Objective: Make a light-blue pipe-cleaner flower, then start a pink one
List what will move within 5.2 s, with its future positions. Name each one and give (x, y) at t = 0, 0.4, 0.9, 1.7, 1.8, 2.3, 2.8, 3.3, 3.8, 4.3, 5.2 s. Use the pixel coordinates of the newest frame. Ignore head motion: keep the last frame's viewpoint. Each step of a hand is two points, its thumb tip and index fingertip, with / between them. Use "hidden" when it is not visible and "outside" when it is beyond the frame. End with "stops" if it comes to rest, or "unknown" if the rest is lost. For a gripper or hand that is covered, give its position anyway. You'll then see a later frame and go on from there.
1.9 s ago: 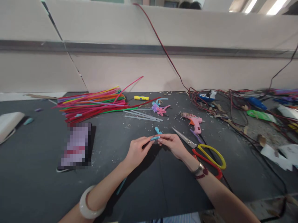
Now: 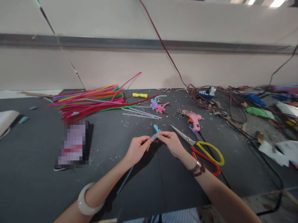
light-blue pipe cleaner: (153, 138) (155, 138) (134, 167) (134, 168) (134, 167) (139, 160) (134, 167) (143, 153) (143, 154) (143, 152) (145, 151)
left hand: (153, 139)/(154, 147) (154, 140)/(156, 144) (154, 138)/(155, 142) (155, 141)/(153, 146) (155, 140)/(153, 146) (153, 138)/(153, 143) (154, 139)/(153, 141) (154, 140)/(154, 141) (155, 142)/(153, 140) (154, 145)/(155, 141) (154, 143)/(155, 143)

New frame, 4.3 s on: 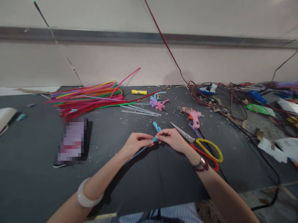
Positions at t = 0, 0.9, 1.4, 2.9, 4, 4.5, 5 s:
light-blue pipe cleaner: (142, 149) (144, 148) (142, 152) (153, 137) (155, 138) (152, 136) (141, 143)
left hand: (153, 142)/(154, 139) (153, 140)/(155, 140) (153, 144)/(153, 145) (152, 140)/(153, 140) (154, 142)/(156, 144) (153, 139)/(153, 140) (149, 136)/(149, 132)
right hand: (157, 137)/(155, 139) (159, 138)/(154, 134) (159, 138)/(156, 137) (156, 136)/(154, 139) (158, 134)/(157, 139) (172, 131)/(169, 133) (202, 152)/(201, 147)

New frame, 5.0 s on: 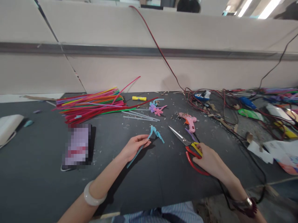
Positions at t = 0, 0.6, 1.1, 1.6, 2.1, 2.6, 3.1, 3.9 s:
light-blue pipe cleaner: (142, 147) (142, 145) (143, 149) (141, 157) (139, 158) (144, 160) (147, 150) (150, 150)
scissors with red and yellow handles: (190, 146) (178, 161) (175, 160) (173, 161) (191, 149) (196, 148) stops
left hand: (149, 140)/(149, 137) (148, 138)/(147, 137) (151, 142)/(146, 141) (151, 147)/(151, 151) (149, 145)/(151, 145) (159, 151)/(157, 152) (153, 148)/(154, 146) (152, 145)/(153, 147)
right hand: (197, 155)/(196, 150) (177, 169)/(183, 172) (172, 165)/(180, 171) (170, 166)/(177, 171) (188, 156)/(194, 158) (163, 153)/(160, 152) (158, 147)/(158, 148) (154, 148)/(155, 150)

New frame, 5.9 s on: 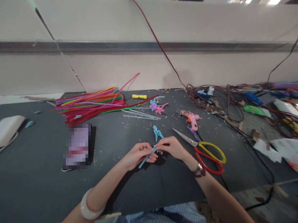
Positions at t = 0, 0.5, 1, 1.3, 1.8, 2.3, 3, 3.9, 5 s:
light-blue pipe cleaner: (147, 157) (152, 147) (153, 148) (154, 144) (153, 145) (147, 153) (151, 152) (150, 150) (153, 146)
left hand: (154, 149)/(153, 153) (155, 147)/(152, 150) (153, 146)/(153, 147) (154, 151)/(156, 148) (153, 150)/(156, 148) (152, 145)/(152, 146) (154, 148)/(156, 151) (152, 147)/(154, 147) (152, 149)/(156, 150)
right hand: (157, 149)/(154, 147) (156, 148)/(155, 149) (155, 145)/(155, 147) (156, 142)/(155, 145) (155, 143)/(154, 146) stops

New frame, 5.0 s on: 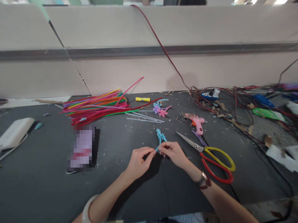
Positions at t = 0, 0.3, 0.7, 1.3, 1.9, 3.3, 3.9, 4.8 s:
light-blue pipe cleaner: (157, 150) (156, 157) (157, 155) (160, 156) (160, 158) (159, 150) stops
left hand: (156, 153)/(159, 155) (158, 153)/(160, 156) (159, 154)/(160, 156) (159, 154)/(161, 154) (157, 149)/(158, 151) (159, 153)/(159, 152) (160, 154)/(159, 151) (157, 152)/(158, 149)
right hand: (159, 149)/(158, 152) (160, 146)/(160, 150) (161, 147)/(161, 150) (160, 147)/(160, 150) (160, 146)/(159, 149) (159, 150)/(159, 151) (159, 149)/(160, 147) (165, 145)/(160, 143)

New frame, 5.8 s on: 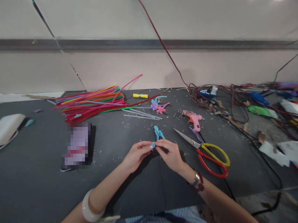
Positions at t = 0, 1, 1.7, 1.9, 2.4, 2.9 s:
left hand: (152, 147)/(153, 144) (153, 147)/(153, 142) (151, 145)/(152, 148) (150, 144)/(152, 148) (151, 144)/(153, 147) (148, 142)/(149, 142)

